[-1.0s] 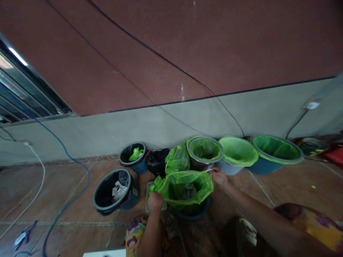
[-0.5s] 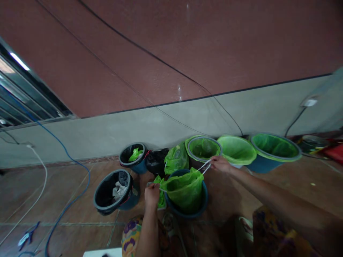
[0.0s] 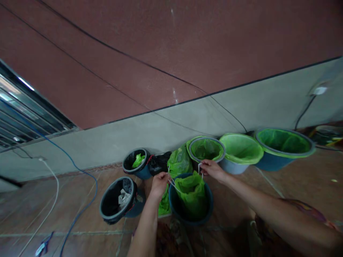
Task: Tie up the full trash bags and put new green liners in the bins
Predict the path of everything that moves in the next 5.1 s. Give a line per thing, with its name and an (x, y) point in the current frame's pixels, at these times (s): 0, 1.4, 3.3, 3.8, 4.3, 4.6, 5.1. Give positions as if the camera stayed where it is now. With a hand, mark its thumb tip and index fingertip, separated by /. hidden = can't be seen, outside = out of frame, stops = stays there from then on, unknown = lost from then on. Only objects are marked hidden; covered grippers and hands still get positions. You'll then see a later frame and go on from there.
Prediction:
green drawstring trash bag: (192, 196) (196, 197) (196, 200) stops
left hand: (172, 173)/(171, 180) (191, 181)/(191, 188) (193, 182)/(193, 184) (190, 185)/(193, 180) (189, 183)/(191, 185) (188, 183)/(192, 187) (189, 184)/(193, 189)
right hand: (198, 165)/(201, 168) (188, 166)/(189, 168) unknown

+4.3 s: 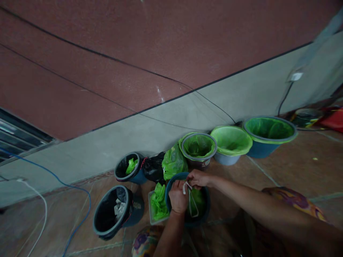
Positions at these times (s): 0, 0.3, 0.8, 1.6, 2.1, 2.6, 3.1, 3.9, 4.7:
left hand: (184, 184)/(186, 186) (183, 184)/(187, 188) (184, 185)/(188, 190) (180, 176)/(180, 183) (181, 178)/(180, 178) (194, 186)/(193, 186) (189, 181)/(190, 185) (185, 179)/(186, 184) (182, 181)/(180, 178)
right hand: (190, 185)/(186, 187) (187, 176)/(186, 178) (188, 175)/(187, 178) (195, 179)/(201, 185) (196, 178)/(203, 184) (188, 175)/(196, 181) (191, 184)/(183, 185) (188, 187)/(187, 183) (188, 185)/(185, 187)

